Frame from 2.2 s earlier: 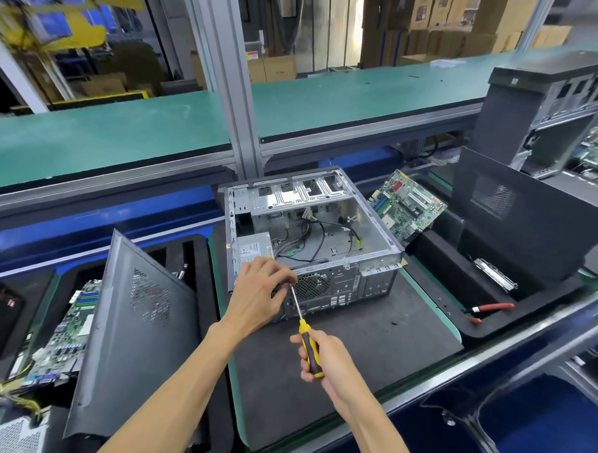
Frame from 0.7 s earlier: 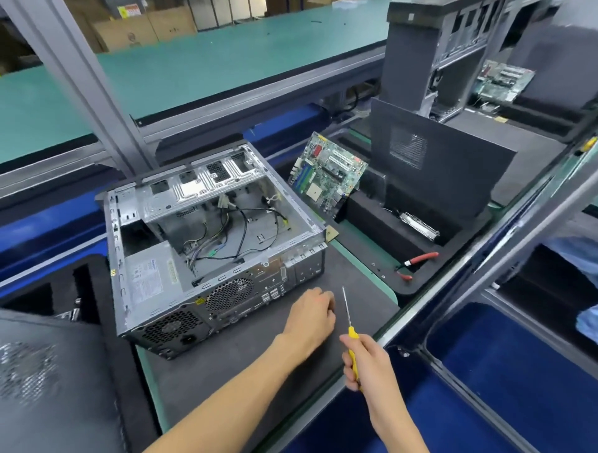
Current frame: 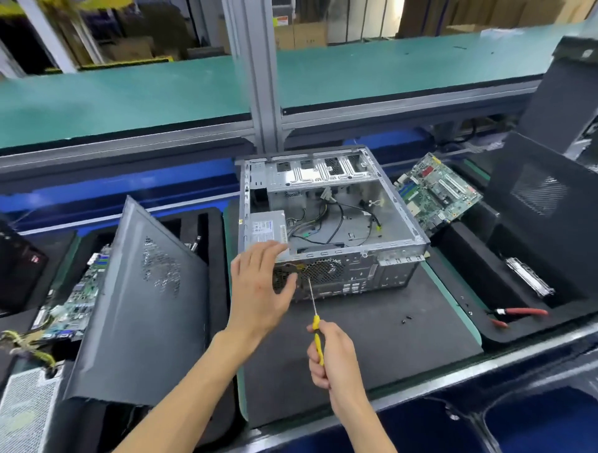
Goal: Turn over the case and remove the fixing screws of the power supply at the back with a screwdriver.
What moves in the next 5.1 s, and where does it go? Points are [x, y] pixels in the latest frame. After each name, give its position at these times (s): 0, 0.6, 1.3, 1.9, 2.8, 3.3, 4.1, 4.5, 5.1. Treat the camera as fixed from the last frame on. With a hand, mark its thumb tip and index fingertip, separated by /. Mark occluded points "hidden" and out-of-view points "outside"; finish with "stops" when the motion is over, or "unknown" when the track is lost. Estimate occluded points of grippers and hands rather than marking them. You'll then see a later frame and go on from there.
yellow and black screwdriver: [317, 322] [312, 326] [307, 329] [309, 326] [310, 325] [310, 327] [308, 330] [311, 326] [316, 334]
left hand: [292, 275]/[286, 250] [297, 268]/[304, 238] [301, 263]/[310, 243] [301, 265]/[309, 246] [300, 266]/[308, 247] [301, 266]/[308, 247] [301, 266]/[309, 247] [279, 251]/[279, 248] [296, 297]/[309, 299]
right hand: [318, 327]/[308, 335] [314, 328]/[303, 337] [309, 334]/[289, 338] [310, 329]/[298, 332] [306, 328]/[294, 333] [302, 331]/[308, 339] [298, 332]/[305, 337] [302, 326]/[303, 334] [310, 340]/[314, 340]

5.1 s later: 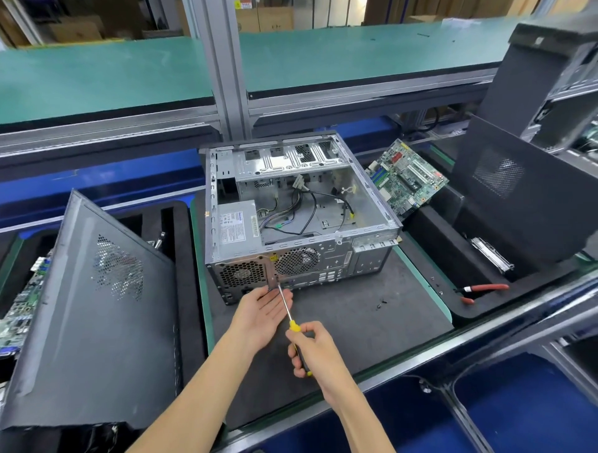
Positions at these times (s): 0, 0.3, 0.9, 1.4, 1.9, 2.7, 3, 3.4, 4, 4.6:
yellow and black screwdriver: [293, 326] [301, 331] [305, 336] [391, 329] [416, 326] [332, 306] [332, 307] stops
small black screw: hidden [280, 285] [276, 282] hidden hidden [388, 317] stops
left hand: [271, 289]/[284, 291] [280, 283]/[290, 285] [280, 286]/[281, 285] [372, 300]/[377, 300] [393, 310]/[397, 303] [320, 253]/[304, 237] stops
right hand: [287, 333]/[292, 332] [294, 337]/[299, 337] [300, 340]/[304, 342] [385, 331]/[386, 337] [412, 328]/[411, 333] [333, 308]/[328, 313] [333, 310]/[328, 314] [333, 310]/[324, 312] [326, 308]/[316, 326] [320, 313]/[330, 324]

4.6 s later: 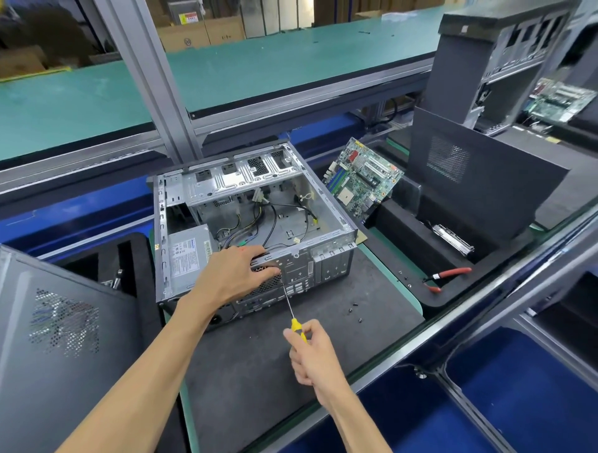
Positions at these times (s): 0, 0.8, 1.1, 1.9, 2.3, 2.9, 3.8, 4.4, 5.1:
yellow and black screwdriver: [296, 325] [294, 329] [297, 326] [317, 333] [321, 321] [337, 314] [376, 290] [381, 238] [294, 199]
left hand: [279, 266]/[264, 249] [279, 266]/[265, 249] [280, 266]/[265, 248] [286, 270]/[267, 250] [287, 294]/[282, 304] [281, 309]/[278, 307] [350, 313]/[353, 308] [355, 288]/[352, 289] [290, 262]/[279, 254]
right hand: [288, 331]/[300, 340] [294, 331]/[283, 345] [290, 324]/[287, 332] [317, 341]/[302, 337] [321, 327]/[305, 322] [338, 319]/[324, 317] [375, 294]/[363, 293] [378, 232]/[366, 237] [295, 207]/[285, 196]

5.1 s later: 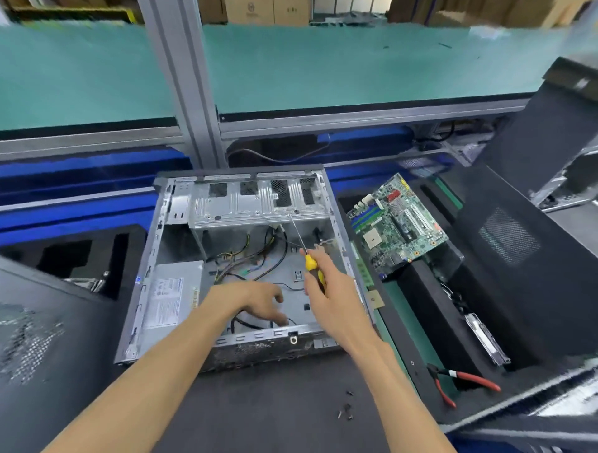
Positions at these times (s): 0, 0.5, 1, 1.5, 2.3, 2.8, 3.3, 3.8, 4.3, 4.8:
yellow and black screwdriver: [310, 262] [315, 264] [308, 270] [310, 269] [407, 267] [558, 320] [537, 353] [532, 333] [433, 257] [290, 267]
black cooling fan: hidden hidden [277, 324] [273, 327] [350, 218] [494, 274] [504, 327] [495, 335] stops
left hand: [288, 322]/[279, 301] [288, 299]/[270, 305] [298, 297]/[291, 273] [293, 326]/[295, 321] [319, 212]/[332, 214] [443, 265]/[457, 254] [477, 315]/[482, 315] [474, 312]/[481, 317] [387, 266]/[414, 266] [233, 289]/[237, 282]
right hand: [310, 273]/[301, 257] [313, 275]/[302, 265] [306, 281]/[298, 270] [307, 279]/[300, 271] [383, 246]/[378, 250] [523, 298]/[533, 287] [526, 345]/[531, 333] [525, 331]/[514, 327] [424, 257]/[411, 262] [283, 273]/[283, 285]

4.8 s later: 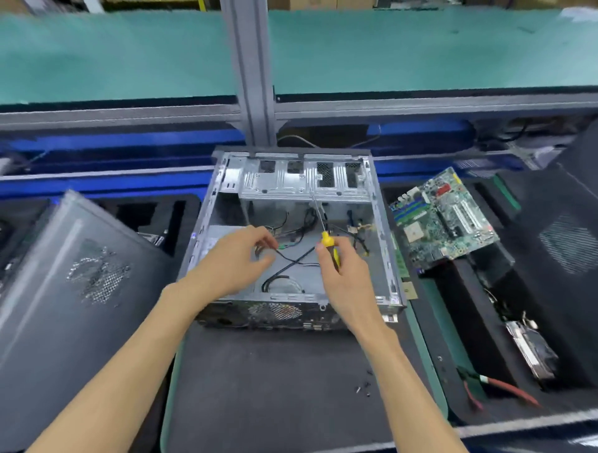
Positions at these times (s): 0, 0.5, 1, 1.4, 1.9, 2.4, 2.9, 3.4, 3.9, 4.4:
yellow and black screwdriver: [327, 239] [304, 249] [341, 257] [428, 327] [411, 382] [411, 382] [403, 382] [394, 373] [420, 376] [496, 385]
left hand: [272, 253]/[276, 248] [243, 272]/[262, 266] [292, 293]/[300, 284] [364, 392]/[368, 366] [372, 386]/[375, 381] [364, 383]/[373, 386] [354, 385]/[360, 381] [355, 385]/[361, 386] [362, 382]/[367, 382] [453, 366]/[456, 363]
right hand: [320, 244]/[318, 255] [299, 258]/[306, 266] [331, 266]/[332, 273] [418, 327]/[415, 342] [405, 385]/[399, 393] [403, 385]/[397, 389] [396, 383]/[390, 388] [386, 375]/[382, 381] [410, 378]/[402, 378] [482, 380]/[474, 385]

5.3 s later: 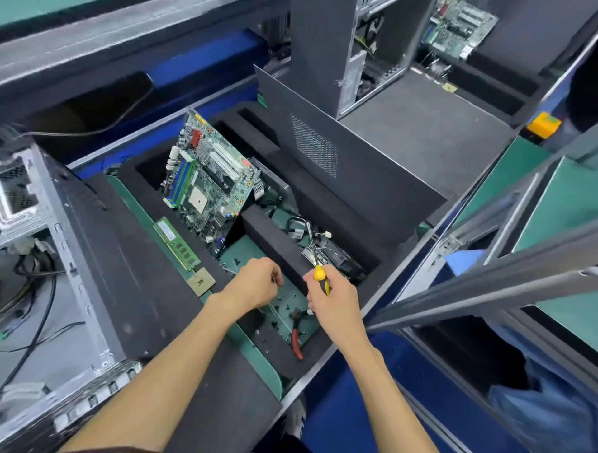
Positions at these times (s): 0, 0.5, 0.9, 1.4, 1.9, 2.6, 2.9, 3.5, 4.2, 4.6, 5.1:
yellow and black screwdriver: [320, 273] [271, 267] [123, 310] outside outside outside outside outside outside outside outside
open computer case: [51, 299] [51, 299] [51, 299] [53, 292] [40, 299] outside outside stops
left hand: [262, 283]/[279, 287] [247, 274]/[266, 268] [79, 359]/[96, 322] outside outside outside outside outside outside outside outside
right hand: [310, 275]/[303, 282] [263, 271]/[260, 283] [105, 320]/[102, 337] outside outside outside outside outside outside outside outside

